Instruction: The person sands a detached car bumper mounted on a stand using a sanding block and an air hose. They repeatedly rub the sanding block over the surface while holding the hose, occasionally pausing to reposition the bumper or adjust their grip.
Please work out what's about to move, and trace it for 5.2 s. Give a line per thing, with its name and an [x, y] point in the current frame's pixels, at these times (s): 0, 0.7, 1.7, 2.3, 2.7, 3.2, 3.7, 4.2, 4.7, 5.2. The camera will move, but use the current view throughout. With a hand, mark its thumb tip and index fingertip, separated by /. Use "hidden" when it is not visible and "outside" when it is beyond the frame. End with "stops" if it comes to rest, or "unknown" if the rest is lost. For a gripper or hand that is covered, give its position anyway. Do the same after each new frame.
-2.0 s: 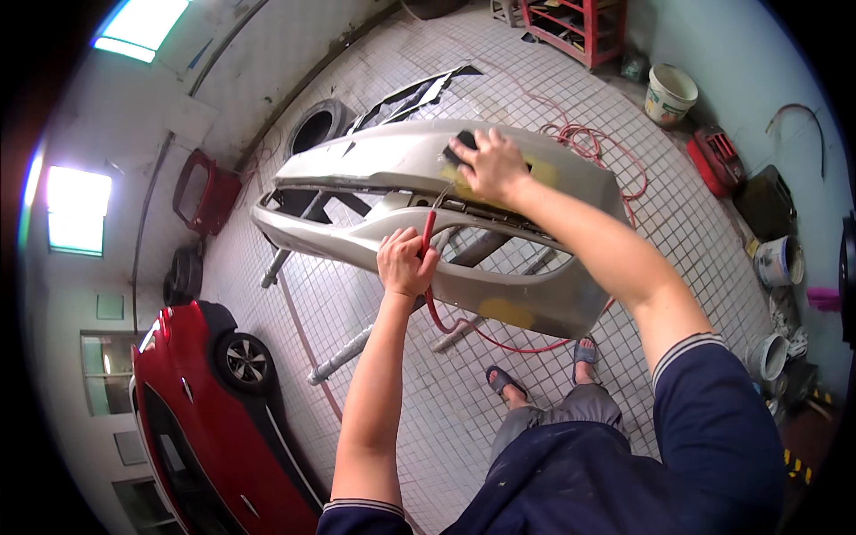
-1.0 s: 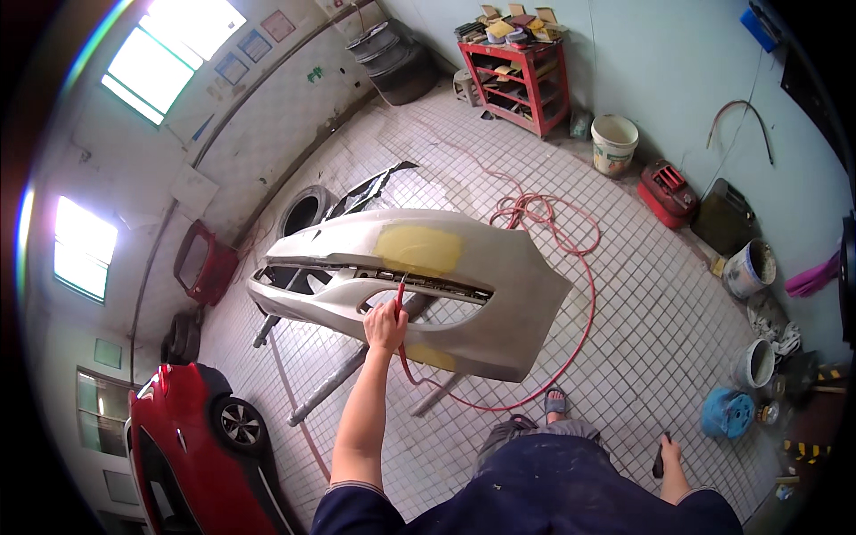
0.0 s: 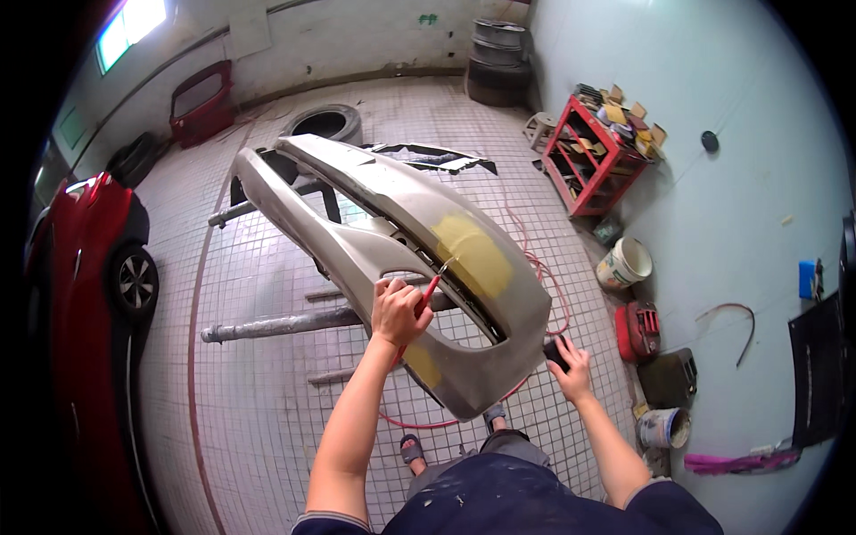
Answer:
black sanding block: [556, 353] [466, 245] [459, 230] [460, 263] [450, 230] [463, 249] [454, 227] [452, 242] [454, 232] [475, 276]
red hose: [425, 298] [397, 295] [405, 292] [403, 298] [404, 294] [407, 294] stops
left hand: [427, 306]/[418, 306] [405, 305]/[392, 307] [412, 301]/[398, 304] [413, 305]/[400, 309] [411, 304]/[398, 307] [414, 305]/[400, 310] stops
right hand: [550, 356]/[555, 334] [463, 262]/[454, 234] [457, 249]/[452, 220] [460, 285]/[449, 254] [449, 248]/[444, 218] [463, 267]/[454, 239] [452, 240]/[447, 215] [454, 257]/[446, 233] [454, 247]/[446, 221] [473, 291]/[459, 268]

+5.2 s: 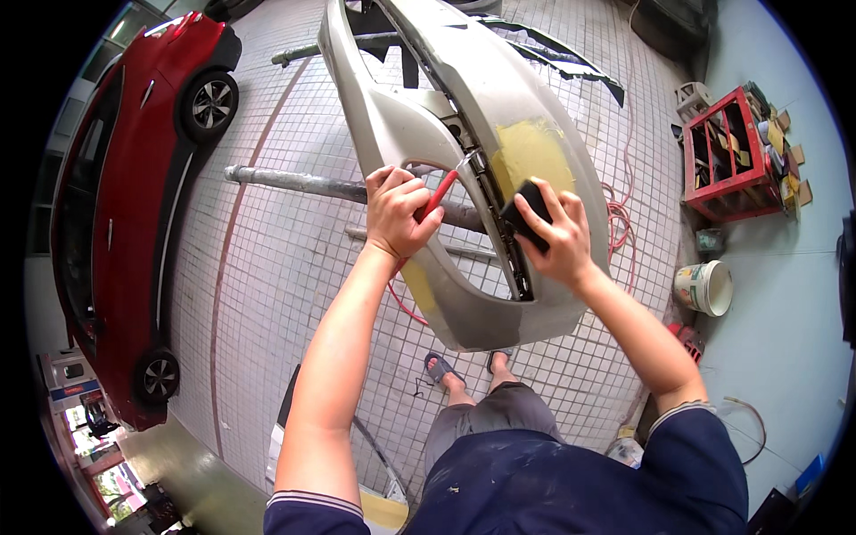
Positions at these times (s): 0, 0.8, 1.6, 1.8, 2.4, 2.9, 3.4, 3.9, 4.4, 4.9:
black sanding block: [530, 215] [502, 176] [535, 152] [543, 228] [558, 165] [545, 156] [537, 149] [534, 223] [563, 384] [454, 498]
red hose: [439, 194] [432, 198] [434, 195] [438, 198] [433, 196] [427, 198] [430, 196] [472, 171] [459, 196] [513, 206]
left hand: [441, 212]/[423, 211] [436, 213]/[418, 212] [440, 213]/[422, 210] [440, 216]/[422, 214] [437, 214]/[419, 209] [433, 216]/[414, 212] [434, 211]/[426, 195] [469, 182]/[482, 165] [515, 187]/[530, 161] [541, 224]/[554, 200]
right hand: [521, 232]/[512, 197] [497, 203]/[488, 165] [523, 171]/[531, 135] [530, 246]/[536, 209] [547, 184]/[556, 147] [535, 176]/[544, 140] [523, 167]/[538, 132] [512, 243]/[533, 208] [547, 381]/[571, 377] [468, 496]/[460, 497]

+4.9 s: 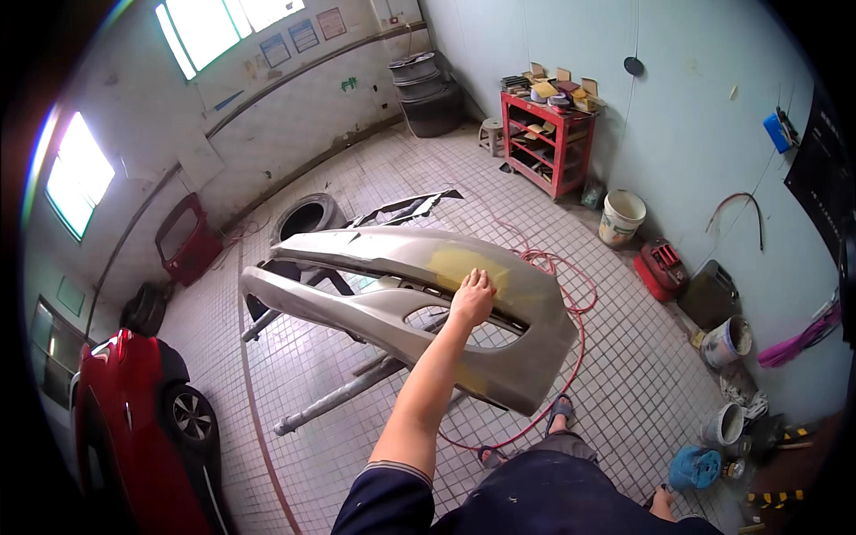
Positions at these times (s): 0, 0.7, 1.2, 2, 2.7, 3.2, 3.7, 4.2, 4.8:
black sanding block: [654, 500] [679, 440] [664, 356] [533, 346] [495, 342] [500, 343] [488, 361] [496, 358] [517, 362]
red hose: [471, 302] [449, 315] [487, 341] [517, 388] [515, 398] [574, 364] [599, 324] [616, 251] [531, 204]
left hand: [492, 294]/[484, 278] [459, 314]/[455, 298] [497, 344]/[497, 330] [536, 347]/[517, 342] [487, 344]/[497, 342] [492, 343]/[501, 338] [483, 360]/[484, 354] [495, 362]/[489, 358] [520, 367]/[509, 367]
right hand: [660, 486]/[657, 495] [689, 419]/[689, 425] [675, 339]/[660, 344] [523, 336]/[531, 329] [505, 410]/[497, 405] [569, 386]/[568, 398] [608, 342]/[609, 346] [632, 263]/[633, 267] [551, 200]/[545, 201]

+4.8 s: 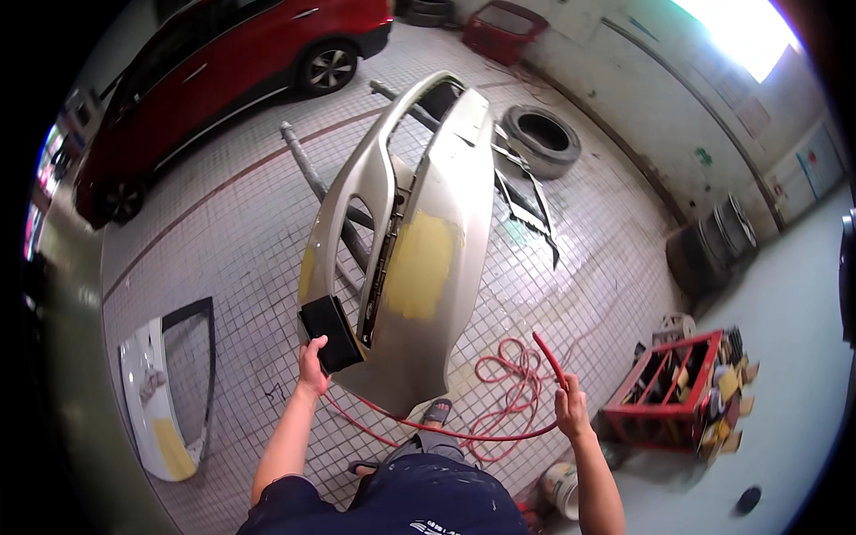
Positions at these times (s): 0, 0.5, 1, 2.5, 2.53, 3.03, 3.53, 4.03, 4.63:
black sanding block: [332, 334] [336, 339] [343, 352] [403, 287] [407, 293] [403, 297] [384, 269] [385, 254] [379, 278]
red hose: [550, 360] [481, 281] [480, 226] [433, 198] [430, 198] [430, 197] [425, 204] [419, 190] [417, 197]
left hand: [322, 336]/[330, 327] [332, 347]/[331, 341] [339, 359]/[342, 351] [421, 299]/[407, 275] [423, 302]/[408, 278] [423, 301]/[408, 280] [400, 279]/[384, 254] [401, 272]/[384, 246] [406, 286]/[377, 259]
right hand: [556, 389]/[556, 381] [516, 292]/[498, 274] [522, 224]/[496, 213] [465, 199]/[450, 189] [462, 200]/[445, 189] [453, 199]/[430, 178] [450, 201]/[426, 185] [448, 192]/[423, 180] [450, 202]/[421, 190]

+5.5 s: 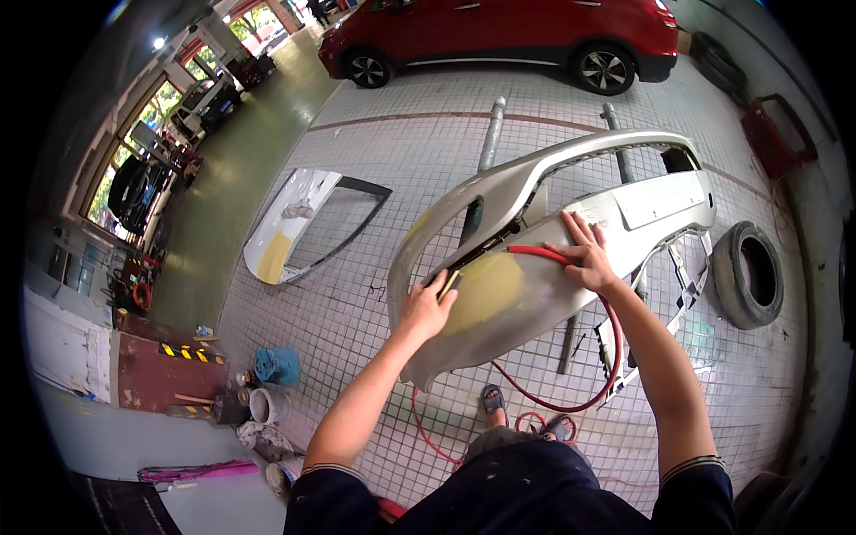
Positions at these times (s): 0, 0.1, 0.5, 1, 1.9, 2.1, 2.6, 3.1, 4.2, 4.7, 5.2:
black sanding block: [445, 284] [457, 272] [445, 277] [459, 267] [460, 285] [488, 268] [479, 272] [443, 288] [476, 280] [473, 282] [452, 297]
red hose: [538, 251] [541, 250] [539, 243] [541, 241] [560, 253] [563, 253] [563, 257] [553, 256] [543, 235] stops
left hand: [460, 289]/[450, 268] [471, 277]/[458, 258] [464, 277]/[447, 265] [469, 274]/[450, 259] [465, 309]/[474, 275] [488, 299]/[497, 263] [483, 299]/[493, 266] [455, 309]/[454, 275] [485, 302]/[482, 274] [482, 301]/[482, 272] [478, 309]/[481, 284]
right hand: [568, 276]/[546, 248] [570, 275]/[550, 246] [563, 270]/[548, 235] [556, 255]/[548, 233] [577, 266]/[572, 243] [575, 265]/[570, 243] [578, 268]/[570, 245] [574, 271]/[561, 250] stops

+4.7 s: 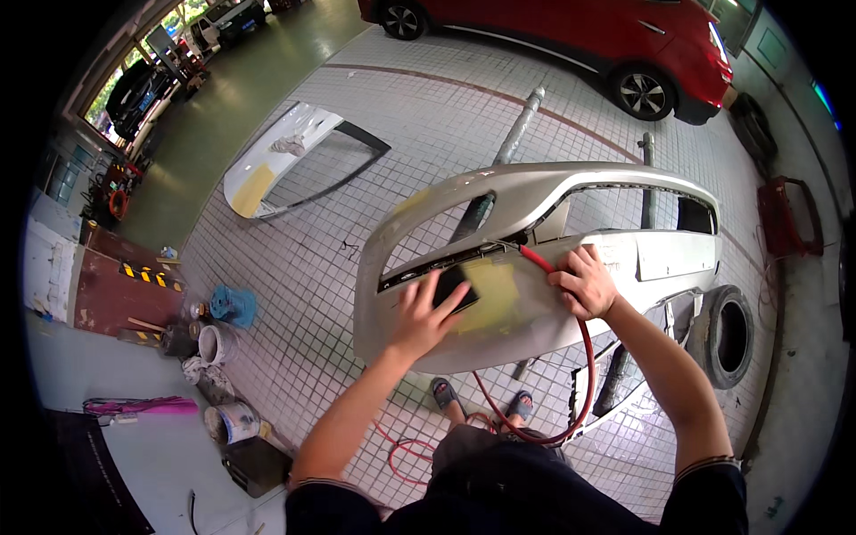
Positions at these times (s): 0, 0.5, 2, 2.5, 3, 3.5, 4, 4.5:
black sanding block: [453, 290] [425, 300] [415, 306] [330, 480] [327, 475] [324, 471] [321, 502] hidden
red hose: [540, 262] [538, 260] [532, 257] [519, 285] [499, 297] [482, 297] [467, 307] [456, 326]
left hand: [457, 312]/[466, 283] [451, 319]/[461, 295] [431, 323]/[416, 293] [333, 475]/[317, 472] [346, 508]/[341, 509] [313, 463]/[313, 460] [305, 491]/[307, 488] [239, 421]/[246, 422]
right hand: [563, 302]/[551, 282] [559, 302]/[551, 279] [558, 296]/[539, 270] [554, 313]/[532, 304] [517, 341]/[510, 314] [466, 340]/[474, 316] [432, 323]/[450, 310] [435, 330]/[444, 324]

